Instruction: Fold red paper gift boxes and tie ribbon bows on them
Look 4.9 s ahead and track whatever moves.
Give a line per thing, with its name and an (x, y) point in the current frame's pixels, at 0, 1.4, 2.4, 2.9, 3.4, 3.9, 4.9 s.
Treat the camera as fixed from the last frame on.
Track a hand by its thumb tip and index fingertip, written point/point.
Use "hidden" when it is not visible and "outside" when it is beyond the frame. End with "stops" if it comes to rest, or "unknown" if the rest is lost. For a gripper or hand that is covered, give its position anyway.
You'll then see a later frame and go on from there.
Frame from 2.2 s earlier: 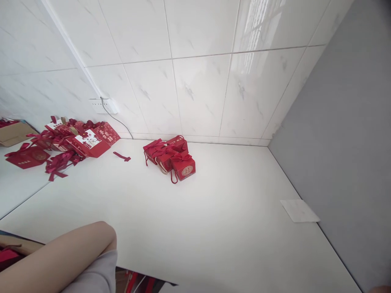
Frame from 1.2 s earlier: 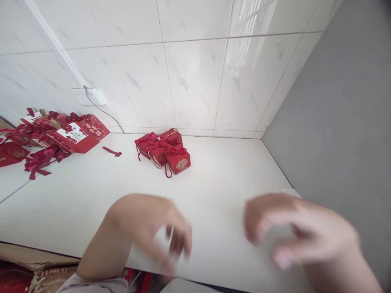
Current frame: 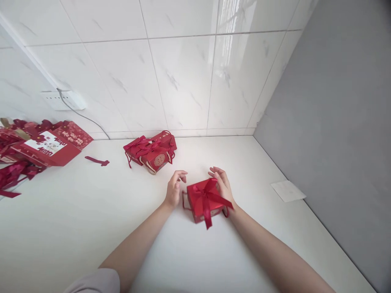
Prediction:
red gift box with ribbon bow and red cord handles: (205, 200) (206, 186) (205, 197) (199, 204) (197, 200) (199, 203) (198, 204)
left hand: (177, 183)/(188, 175) (202, 193)/(196, 166) (200, 195)/(202, 192) (198, 196)/(185, 200) (193, 185)/(180, 196) (196, 192)/(184, 203) (197, 192)/(188, 202)
right hand: (217, 173)/(213, 169) (221, 165)/(219, 165) (220, 191)/(224, 195) (216, 191)/(220, 203) (220, 193)/(222, 202) (206, 216)/(211, 229) (224, 238)/(224, 245)

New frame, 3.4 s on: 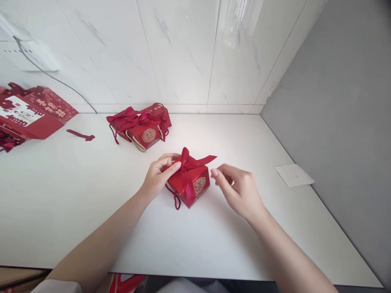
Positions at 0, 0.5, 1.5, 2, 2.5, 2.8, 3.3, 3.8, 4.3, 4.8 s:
red gift box with ribbon bow and red cord handles: (189, 181) (189, 183) (189, 184) (196, 192) stops
left hand: (181, 164)/(166, 175) (183, 171)/(169, 183) (185, 171)/(174, 182) (196, 196)/(180, 189) (196, 198)/(180, 190) (197, 198)/(181, 189) (195, 197)/(179, 186) (194, 198)/(179, 183) (192, 203)/(177, 198) (188, 191)/(175, 197)
right hand: (212, 172)/(214, 183) (192, 197)/(197, 213) (210, 225)/(210, 232) (213, 173)/(204, 178) (210, 185)/(194, 183) (207, 188)/(192, 187) (207, 187)/(216, 195) (207, 187)/(213, 198) (208, 180)/(218, 196) (209, 178)/(215, 195)

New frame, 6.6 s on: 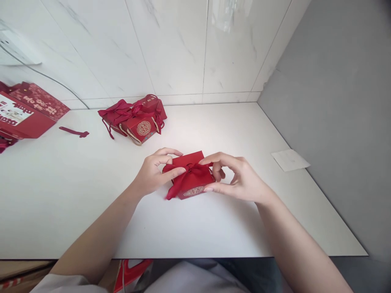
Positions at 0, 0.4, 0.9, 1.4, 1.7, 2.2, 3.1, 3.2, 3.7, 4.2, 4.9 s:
red gift box with ribbon bow and red cord handles: (191, 176) (186, 176) (184, 177) (183, 178) (182, 179) (185, 178) (187, 180) (191, 176) (196, 166) (197, 166) (197, 173)
left hand: (184, 169)/(173, 176) (179, 162)/(170, 177) (183, 166)/(173, 177) (187, 173)/(174, 181) (187, 172)/(176, 180) (184, 166)/(176, 173) (175, 180)/(167, 196) (177, 179)/(174, 194) (180, 171)/(183, 177) (178, 172)/(169, 182) (173, 189)/(173, 199)
right hand: (206, 188)/(203, 165) (201, 180)/(194, 181) (197, 181)/(203, 185) (200, 176)/(204, 176) (205, 178)/(211, 177) (217, 186)/(221, 183) (201, 175)/(201, 182) (202, 169)/(205, 177) (212, 153)/(219, 169) (213, 153)/(219, 167) (213, 151)/(219, 173)

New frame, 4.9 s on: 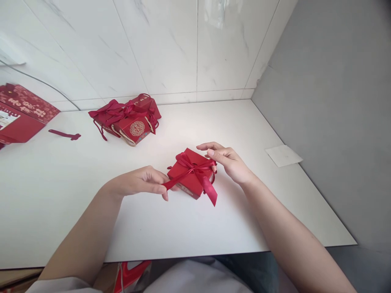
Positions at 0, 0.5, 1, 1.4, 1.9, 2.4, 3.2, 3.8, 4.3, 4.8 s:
red gift box with ribbon bow and red cord handles: (191, 173) (193, 174) (194, 173) (195, 173) (197, 173) (197, 173) (198, 175) (201, 175) (206, 178) (207, 177)
left hand: (167, 190)/(168, 200) (162, 191)/(157, 201) (177, 175)/(173, 175) (171, 177)/(176, 179) (172, 173)/(168, 178) (183, 181)/(169, 195) (180, 175)/(171, 189) (182, 176)/(174, 190) (185, 184)/(174, 195) (188, 181)/(181, 196)
right hand: (206, 150)/(213, 172) (208, 154)/(213, 165) (202, 162)/(209, 172) (207, 154)/(216, 166) (208, 151)/(210, 163) (210, 151)/(209, 169) (207, 156)/(215, 171) (209, 155)/(221, 168) (218, 147)/(229, 170) (214, 154)/(220, 171)

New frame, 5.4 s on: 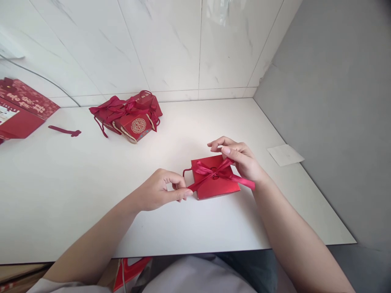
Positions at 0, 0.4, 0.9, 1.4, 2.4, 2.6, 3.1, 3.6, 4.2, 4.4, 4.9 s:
red gift box with ribbon bow and red cord handles: (214, 177) (214, 175) (214, 175) (194, 182) (193, 181) (192, 181) (193, 182) (192, 182) (193, 179) stops
left hand: (192, 192)/(182, 201) (194, 201)/(182, 206) (174, 190)/(178, 196) (183, 174)/(183, 157) (180, 165)/(170, 180) (180, 165)/(168, 180) (181, 166)/(171, 180) (181, 165)/(170, 181) (179, 166)/(172, 181) (177, 162)/(169, 178) (178, 164)/(173, 179)
right hand: (220, 147)/(234, 168) (225, 142)/(230, 164) (237, 136)/(232, 139) (219, 149)/(212, 159) (209, 180)/(223, 177) (210, 188)/(223, 182) (212, 184)/(230, 188) (209, 174)/(217, 179) (212, 174)/(226, 180) (216, 171)/(226, 178) (202, 172)/(211, 170)

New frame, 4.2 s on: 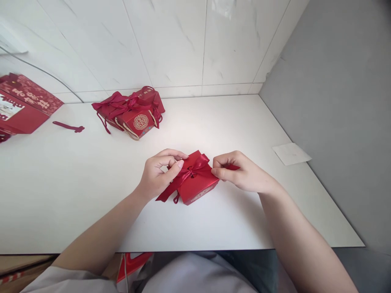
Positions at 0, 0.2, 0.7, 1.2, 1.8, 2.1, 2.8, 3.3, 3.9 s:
red gift box with ribbon bow and red cord handles: (195, 177) (194, 175) (193, 177) (191, 179) (185, 184) (184, 185) (186, 185) (187, 182) (189, 179)
left hand: (181, 163)/(174, 178) (179, 159)/(170, 175) (180, 161)/(175, 176) (181, 160)/(176, 175) (180, 157)/(190, 163) (180, 157)/(188, 164) (183, 162)/(176, 180) (179, 162)/(172, 180) (178, 161)/(173, 178)
right hand: (215, 172)/(229, 178) (219, 169)/(229, 176) (205, 170)/(213, 168) (209, 167)/(211, 163) (184, 203)/(178, 198) (194, 214)/(194, 216) (196, 177)/(202, 181) (199, 175)/(209, 184) (201, 171)/(207, 180)

